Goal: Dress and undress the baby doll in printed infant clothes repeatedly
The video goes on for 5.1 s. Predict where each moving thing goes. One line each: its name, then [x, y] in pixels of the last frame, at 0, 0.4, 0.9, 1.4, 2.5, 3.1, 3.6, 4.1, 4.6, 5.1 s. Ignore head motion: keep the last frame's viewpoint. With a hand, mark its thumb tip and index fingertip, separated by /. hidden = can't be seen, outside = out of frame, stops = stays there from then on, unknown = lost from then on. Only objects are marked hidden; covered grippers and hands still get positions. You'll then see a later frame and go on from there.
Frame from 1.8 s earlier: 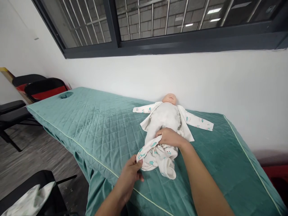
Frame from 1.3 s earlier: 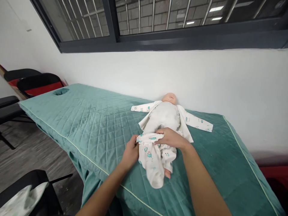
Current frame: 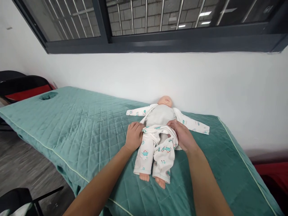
white printed baby pants: [157, 150] [154, 150] [152, 153] [152, 153] [152, 148] [155, 144] [155, 147] [156, 149] [156, 145] [156, 145]
left hand: [140, 131]/[145, 129] [140, 128]/[145, 125] [143, 128]/[148, 128] [148, 111]/[147, 114] [154, 130]/[152, 130] [148, 117]/[147, 119] [146, 125]/[146, 123] [145, 124]/[145, 123] [148, 125]/[152, 123] [147, 125]/[151, 122]
right hand: [169, 122]/[167, 127] [162, 127]/[162, 128] [156, 135]/[155, 132] [150, 142]/[155, 140] [157, 127]/[158, 127] [177, 120]/[178, 120] [174, 133]/[174, 130] [175, 132]/[174, 130] [173, 130]/[171, 124] [172, 127]/[171, 123]

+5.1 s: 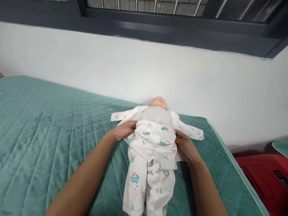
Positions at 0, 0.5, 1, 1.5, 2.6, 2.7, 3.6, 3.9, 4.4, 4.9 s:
right hand: [169, 137]/[167, 131] [169, 139]/[165, 131] [165, 138]/[165, 131] [168, 136]/[166, 131] [169, 135]/[164, 131] [170, 136]/[165, 133] [161, 138]/[167, 136] [164, 124]/[169, 128] [168, 122]/[170, 125] [170, 129]/[170, 130]

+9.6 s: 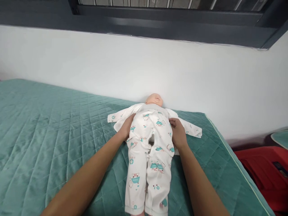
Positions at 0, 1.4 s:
white printed baby pants: [150, 155] [151, 148]
right hand: [170, 124]/[169, 121] [159, 108]/[162, 112]

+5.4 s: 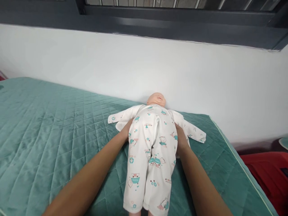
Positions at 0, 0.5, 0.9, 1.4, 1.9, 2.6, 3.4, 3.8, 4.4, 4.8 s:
white printed baby pants: [151, 155] [152, 150] [151, 147] [152, 147] [152, 151] [151, 152] [157, 148] [154, 149] [153, 150] [152, 152]
right hand: [167, 125]/[163, 123] [175, 118]/[175, 116] [165, 113]/[167, 116] [167, 111]/[169, 118] [167, 114]/[164, 113] [163, 157]/[156, 147] [164, 160]/[159, 154] [162, 160]/[157, 151] [179, 172]/[171, 170] [161, 197]/[151, 192]

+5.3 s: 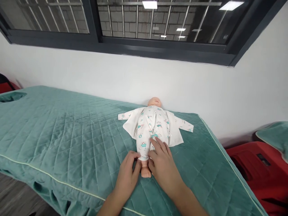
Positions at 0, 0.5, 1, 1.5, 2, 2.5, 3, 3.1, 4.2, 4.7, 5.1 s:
white printed baby pants: [152, 133] [153, 133] [151, 137] [153, 134] [154, 134] [153, 137] [152, 138] [152, 136] [152, 142] stops
left hand: [138, 159]/[142, 158] [139, 162]/[143, 162] [132, 171]/[137, 169] [155, 164]/[159, 163] [158, 161]/[161, 161] [158, 172]/[160, 178] [134, 175]/[139, 166] [137, 169]/[140, 167] [129, 133]/[131, 128] stops
right hand: [153, 157]/[148, 159] [149, 159]/[148, 160] [153, 169]/[148, 169] [166, 169]/[162, 162] [168, 164]/[163, 163] [172, 184]/[167, 180] [159, 180]/[151, 169] [154, 170]/[147, 164] unknown

